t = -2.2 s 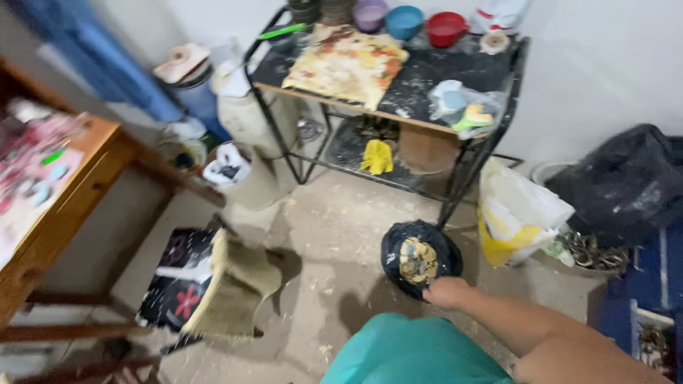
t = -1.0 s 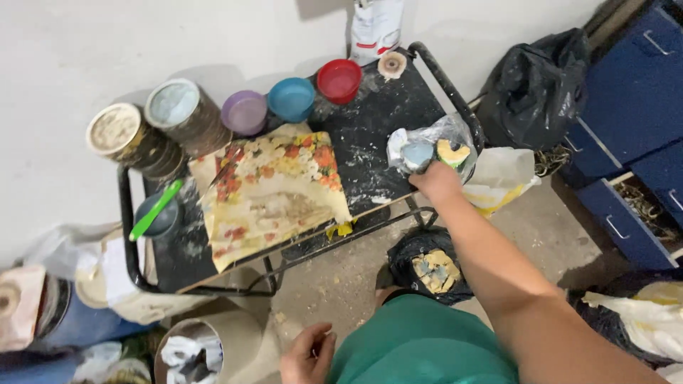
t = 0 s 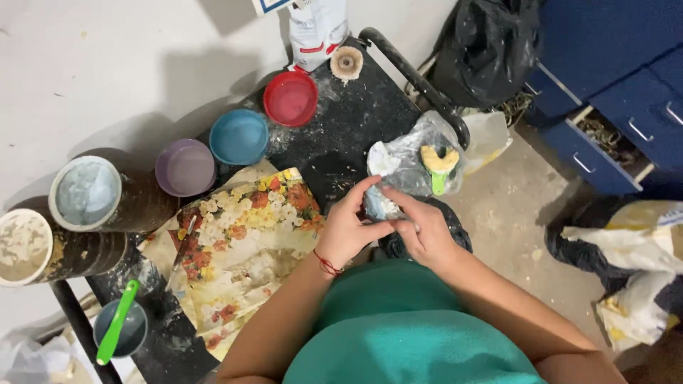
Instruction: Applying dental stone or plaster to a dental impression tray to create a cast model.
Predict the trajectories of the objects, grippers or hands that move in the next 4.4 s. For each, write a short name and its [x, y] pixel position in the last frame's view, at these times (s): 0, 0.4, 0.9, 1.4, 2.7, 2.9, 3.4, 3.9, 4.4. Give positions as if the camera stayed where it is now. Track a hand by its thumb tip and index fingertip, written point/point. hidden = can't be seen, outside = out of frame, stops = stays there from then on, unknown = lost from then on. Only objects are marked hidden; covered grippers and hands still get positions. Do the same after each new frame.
white impression tray with blue stone cast: [382, 202] [347, 229] [340, 233] [332, 226] [351, 247] [359, 249] [344, 244] [350, 249] [362, 254]
left hand: [396, 228]/[375, 179] [367, 249]/[352, 205] [359, 251]/[338, 207] [344, 249]/[326, 203] [362, 258]/[363, 234] [365, 259]/[366, 232] [351, 248]/[355, 226] [360, 253]/[361, 232] [369, 264]/[368, 237]
right hand: [399, 222]/[384, 188] [364, 245]/[353, 213] [362, 238]/[349, 216] [347, 265]/[350, 222] [363, 238]/[369, 261] [380, 242]/[382, 262] [365, 253]/[354, 237] [366, 245]/[364, 246] [419, 230]/[417, 221]

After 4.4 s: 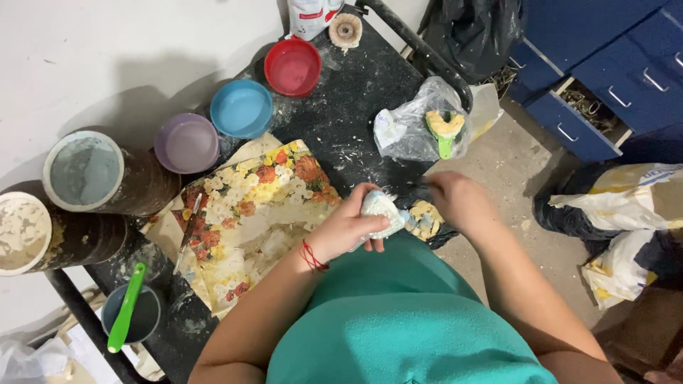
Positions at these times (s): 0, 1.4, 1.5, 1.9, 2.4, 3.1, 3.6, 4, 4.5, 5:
white impression tray with blue stone cast: [381, 213] [369, 185] [368, 181] [333, 195] [244, 268] [253, 256] [304, 228] [307, 226] [314, 226] [313, 233]
metal plaster knife with dark handle: [191, 224] [191, 224] [191, 224] [191, 224] [184, 218] [304, 196] [389, 250] [387, 269] [390, 233] [397, 221]
left hand: [389, 222]/[384, 198] [383, 201]/[367, 165] [377, 201]/[361, 164] [357, 236]/[327, 171] [266, 291]/[232, 257] [264, 263]/[246, 238] [319, 238]/[304, 202] [323, 234]/[303, 202] [329, 234]/[312, 200] [329, 241]/[318, 206]
right hand: [432, 190]/[427, 183] [395, 218]/[381, 199] [376, 233]/[376, 189] [359, 229]/[341, 194] [216, 229]/[182, 232] [294, 214]/[301, 199] [359, 245]/[377, 237] [351, 253]/[365, 257] [354, 231]/[366, 226] [359, 230]/[374, 222]

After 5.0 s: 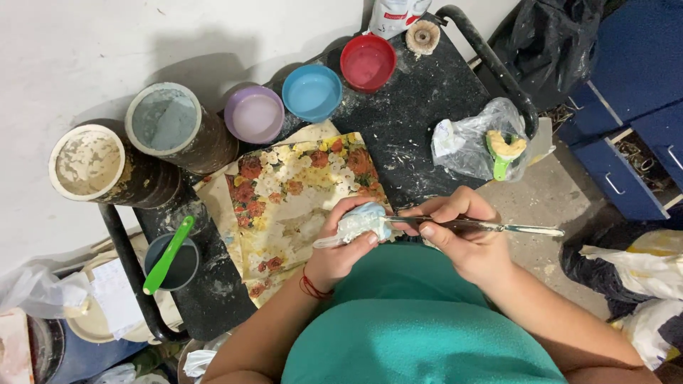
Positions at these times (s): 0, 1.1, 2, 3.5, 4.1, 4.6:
white impression tray with blue stone cast: [363, 223] [368, 215] [381, 199] [387, 212] [388, 220] [354, 189]
metal plaster knife with dark handle: [466, 225] [475, 188] [399, 161] stops
left hand: [378, 234]/[372, 198] [379, 232]/[378, 194] [381, 220]/[371, 163] [391, 231]/[386, 189] [397, 242]/[389, 197] [381, 200]/[363, 188]
right hand: [420, 227]/[437, 223] [436, 193]/[443, 195] [388, 240]/[390, 176] [399, 193]/[384, 189] [402, 200]/[390, 202] [398, 182]/[384, 162]

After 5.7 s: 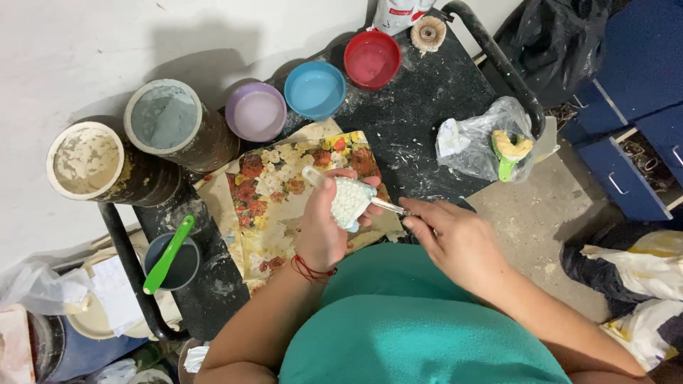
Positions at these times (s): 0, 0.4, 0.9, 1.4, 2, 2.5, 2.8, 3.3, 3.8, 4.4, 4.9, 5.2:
white impression tray with blue stone cast: [349, 201] [355, 206] [354, 213] [356, 213] [355, 217] [355, 218] [344, 201] [358, 202] [357, 200] [355, 200] [357, 202] [349, 194]
metal plaster knife with dark handle: [403, 211] [404, 210] [403, 215] [402, 215] [402, 220] [397, 220] [403, 219] [386, 232] [384, 230] [381, 228] [384, 226] [445, 219]
left hand: [331, 180]/[354, 177] [346, 187]/[358, 180] [347, 199]/[355, 190] [346, 197]/[360, 191] [337, 198]/[360, 195] [338, 198]/[363, 198] [325, 184]/[347, 180] [346, 184]/[361, 179] [343, 182]/[358, 178] [334, 183]/[355, 176] [335, 186]/[357, 181] [327, 180]/[343, 173]
right hand: [405, 218]/[401, 207] [410, 219]/[411, 207] [412, 223]/[412, 209] [412, 223]/[410, 210] [402, 224]/[404, 213] [403, 224]/[402, 223] [410, 227]/[415, 221] [397, 235]/[399, 230] [395, 236]/[394, 223] [386, 232]/[389, 225] [387, 230]/[387, 228] [443, 225]/[442, 219]

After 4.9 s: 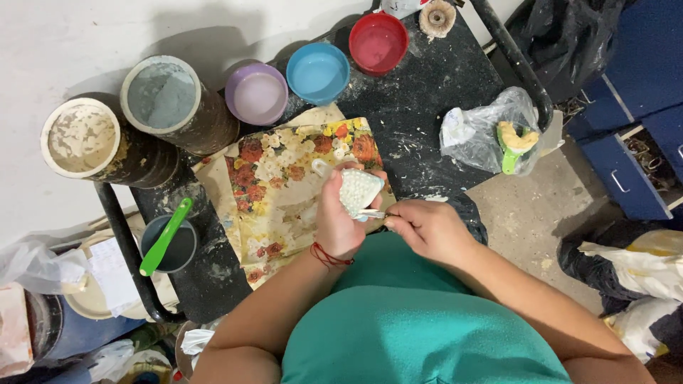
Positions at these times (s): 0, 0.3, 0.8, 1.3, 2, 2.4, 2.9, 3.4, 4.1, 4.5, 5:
white impression tray with blue stone cast: [357, 191] [349, 183] [390, 176] [396, 197] [396, 212] [392, 220] [391, 219] [394, 213] [391, 212] stops
metal plaster knife with dark handle: [384, 215] [447, 210] [429, 173] [431, 169] [436, 161] stops
left hand: [336, 174]/[358, 169] [328, 167]/[345, 160] [395, 200]/[394, 158] [407, 216]/[399, 170] [404, 230]/[397, 190] [401, 241]/[391, 198] [399, 239]/[388, 194] [409, 236]/[379, 195] [400, 231]/[384, 187] [404, 225]/[388, 176] [405, 225]/[389, 175]
right hand: [388, 220]/[387, 217] [444, 216]/[443, 210] [433, 186]/[431, 169] [415, 182]/[395, 167] [411, 189]/[392, 190] [404, 198]/[392, 203] [403, 196]/[391, 202] [405, 181]/[392, 198] [402, 182]/[387, 192] [399, 171]/[384, 178] [409, 170]/[389, 178]

